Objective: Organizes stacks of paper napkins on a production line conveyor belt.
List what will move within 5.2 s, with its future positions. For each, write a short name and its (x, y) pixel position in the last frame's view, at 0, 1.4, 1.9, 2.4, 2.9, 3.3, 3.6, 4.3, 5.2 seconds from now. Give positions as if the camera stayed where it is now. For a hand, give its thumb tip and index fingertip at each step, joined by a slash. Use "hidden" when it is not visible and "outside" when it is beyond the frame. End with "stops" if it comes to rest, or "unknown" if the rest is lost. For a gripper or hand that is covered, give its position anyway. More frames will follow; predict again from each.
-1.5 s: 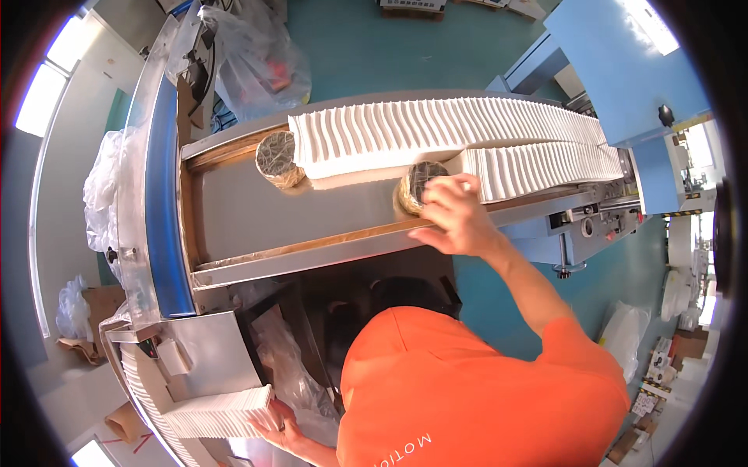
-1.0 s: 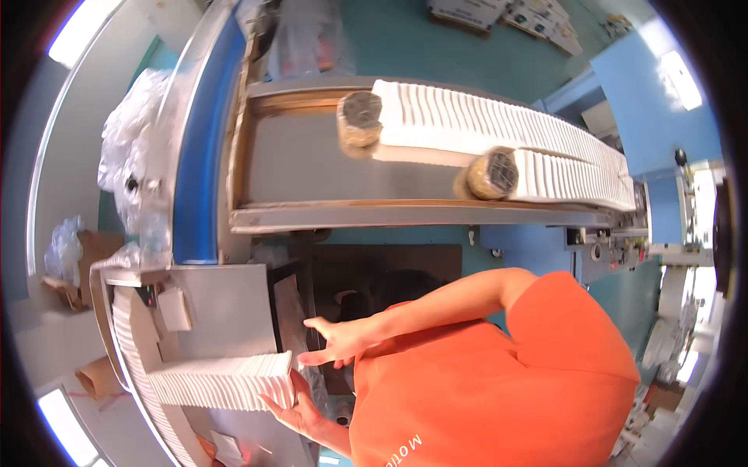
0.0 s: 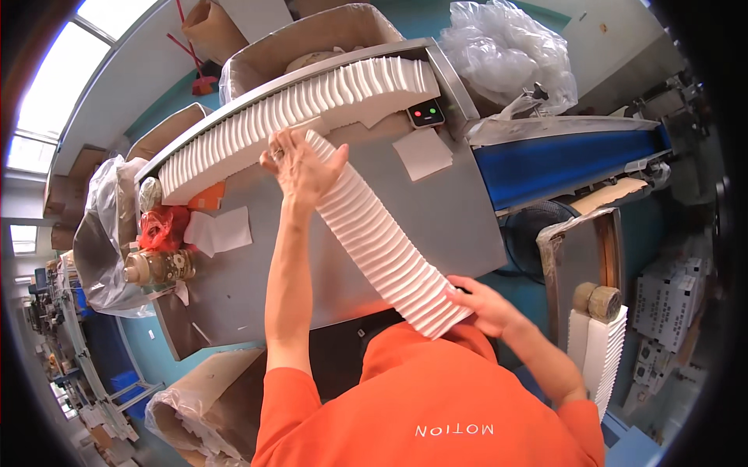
long row of folded white napkins: (374, 239) (388, 262) (379, 268) (372, 265) (371, 262) (382, 255) (389, 250) (391, 239) (395, 240)
small stack of white napkins: hidden hidden (517, 209) (630, 147) stops
small stack of white napkins: hidden hidden hidden hidden hidden (527, 206) (656, 149) stops
left hand: (342, 151)/(299, 138) (300, 221)/(263, 243) (217, 289)/(224, 281) (209, 313)/(217, 301) (248, 289)/(229, 287) (284, 286)/(249, 279) (300, 282)/(255, 281) (309, 281)/(264, 280) (325, 272)/(279, 271)
right hand: (450, 290)/(444, 281) (473, 238)/(477, 218) (491, 214)/(481, 215) (478, 217)/(465, 219) (463, 211)/(458, 212) (480, 224)/(470, 221) (480, 205)/(470, 209) (477, 203)/(466, 206) (475, 203)/(465, 203)

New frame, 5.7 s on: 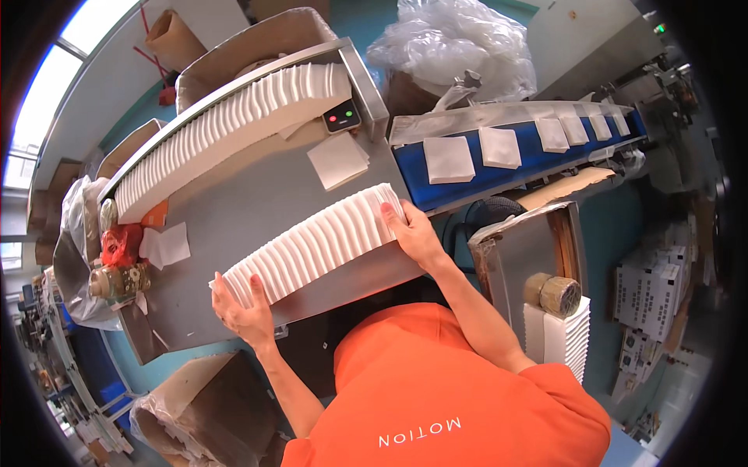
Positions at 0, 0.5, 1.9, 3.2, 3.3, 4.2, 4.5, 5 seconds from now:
long row of folded white napkins: (310, 246) (313, 247) (323, 243) (326, 237) (328, 237) (342, 233) (337, 234) (343, 233)
left hand: (255, 276)/(216, 273) (261, 272)/(223, 270) (277, 263)/(234, 260) (293, 256)/(247, 248) (293, 256)/(248, 248) (316, 253)/(267, 238) stops
right hand: (389, 204)/(385, 204) (389, 204)/(387, 207) (394, 207)/(396, 207) (388, 207)/(381, 210) (393, 220)/(385, 218) (400, 199)/(393, 205) (402, 190)/(386, 202) (419, 230)/(412, 218)

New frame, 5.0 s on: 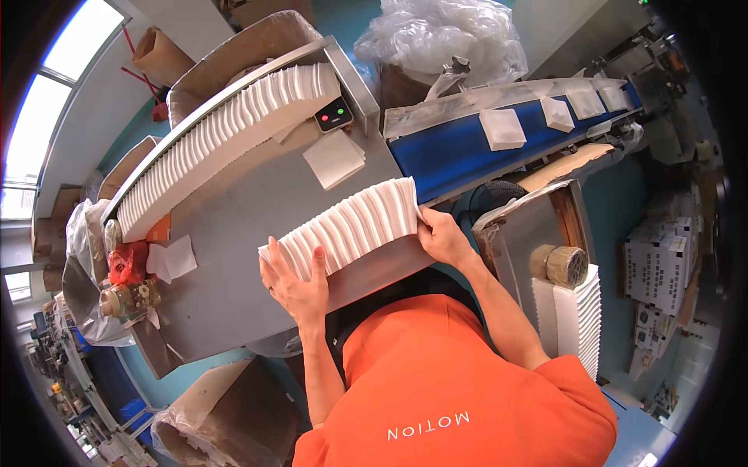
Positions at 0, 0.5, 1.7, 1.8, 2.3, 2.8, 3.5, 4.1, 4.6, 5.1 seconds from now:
long row of folded white napkins: (345, 231) (344, 229) (353, 227) (352, 225) (352, 224) (342, 228) (353, 218) (351, 216) (350, 218) (362, 232)
left hand: (319, 250)/(270, 240) (318, 250)/(272, 238) (335, 241)/(285, 225) (344, 242)/(292, 223) (345, 242)/(290, 223) (341, 240)/(290, 221) (366, 237)/(308, 209) (375, 233)/(316, 201) (339, 228)/(320, 224) (375, 247)/(315, 227)
right hand: (420, 221)/(413, 210) (401, 203)/(391, 208) (424, 190)/(415, 195) (391, 200)/(389, 196) (403, 189)/(397, 194) (407, 200)/(402, 197) (384, 204)/(384, 204) (383, 204)/(385, 199) (372, 209)/(378, 199) (398, 226)/(392, 220)

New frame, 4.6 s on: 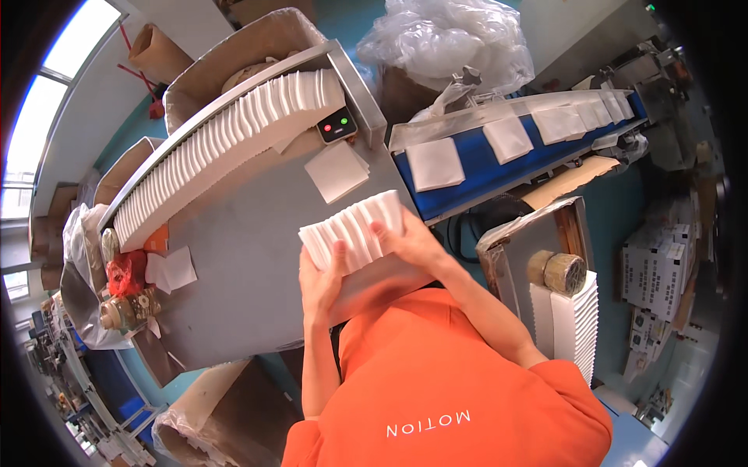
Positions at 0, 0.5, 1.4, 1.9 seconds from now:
long row of folded white napkins: (353, 232) (365, 248) (368, 228) (372, 226)
left hand: (342, 244)/(322, 237) (379, 264)/(317, 242) (395, 245)/(337, 204) (384, 239)/(330, 208)
right hand: (376, 225)/(381, 212) (403, 243)/(396, 235) (393, 218)/(388, 217) (394, 214)/(393, 217)

